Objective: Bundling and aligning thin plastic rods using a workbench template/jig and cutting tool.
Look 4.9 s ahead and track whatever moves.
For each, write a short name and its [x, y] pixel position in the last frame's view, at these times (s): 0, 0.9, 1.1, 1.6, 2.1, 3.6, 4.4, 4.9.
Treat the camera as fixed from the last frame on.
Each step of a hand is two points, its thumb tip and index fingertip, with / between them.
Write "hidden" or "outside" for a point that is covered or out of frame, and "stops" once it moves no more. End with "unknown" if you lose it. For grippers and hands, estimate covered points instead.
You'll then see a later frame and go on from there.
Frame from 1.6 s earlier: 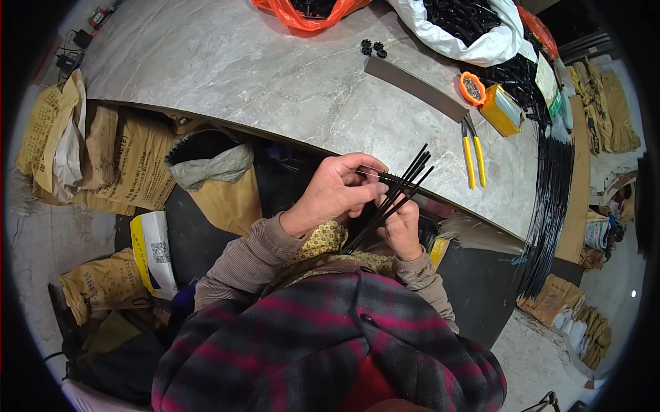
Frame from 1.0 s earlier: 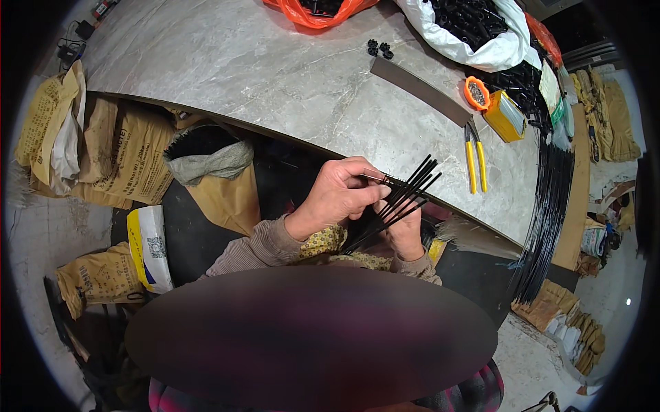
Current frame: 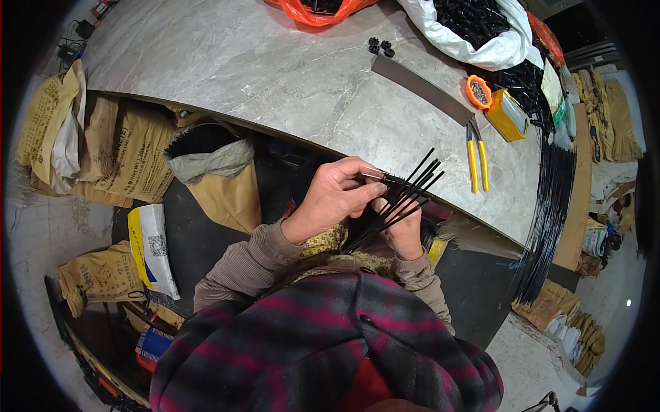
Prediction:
bundle of thin black rods: [398, 204] [378, 203] [374, 202] [373, 203] [375, 204] [372, 196] [353, 185] [347, 187]
left hand: [381, 190]/[381, 183] [369, 184]/[368, 177] [369, 183]/[370, 175] [370, 191]/[371, 181] [370, 189]/[370, 179] [341, 53]/[341, 54] [303, 9]/[311, 3] outside
right hand: [378, 201]/[373, 195] [370, 201]/[358, 191] [369, 199]/[356, 191] [369, 202]/[356, 193] [366, 203]/[356, 195] [371, 188]/[359, 182] [359, 181]/[349, 182] [355, 177]/[349, 180]

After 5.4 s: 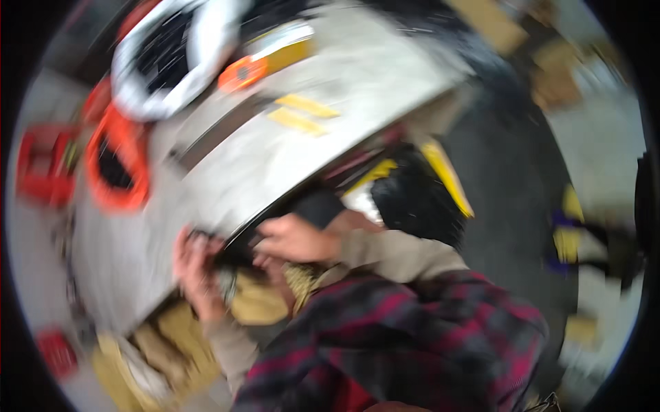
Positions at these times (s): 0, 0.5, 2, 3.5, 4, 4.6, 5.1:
bundle of thin black rods: [258, 257] [273, 241] [278, 244] [277, 240] [282, 237] [283, 236] [278, 240]
small black plastic sleeve: [200, 239] [226, 239] [227, 244] [221, 242] [217, 241] [222, 236] [227, 229]
left hand: [196, 242]/[185, 226] [224, 247]/[217, 226] [224, 254]/[218, 231] [216, 249]/[216, 226] [213, 248]/[210, 236] [216, 240]/[217, 221] [221, 234]/[226, 222]
right hand: [256, 247]/[258, 251] [267, 249]/[263, 247] [269, 253]/[267, 252] [268, 252]/[264, 251] [267, 252]/[263, 251] [267, 249]/[264, 249] [262, 248]/[261, 248]

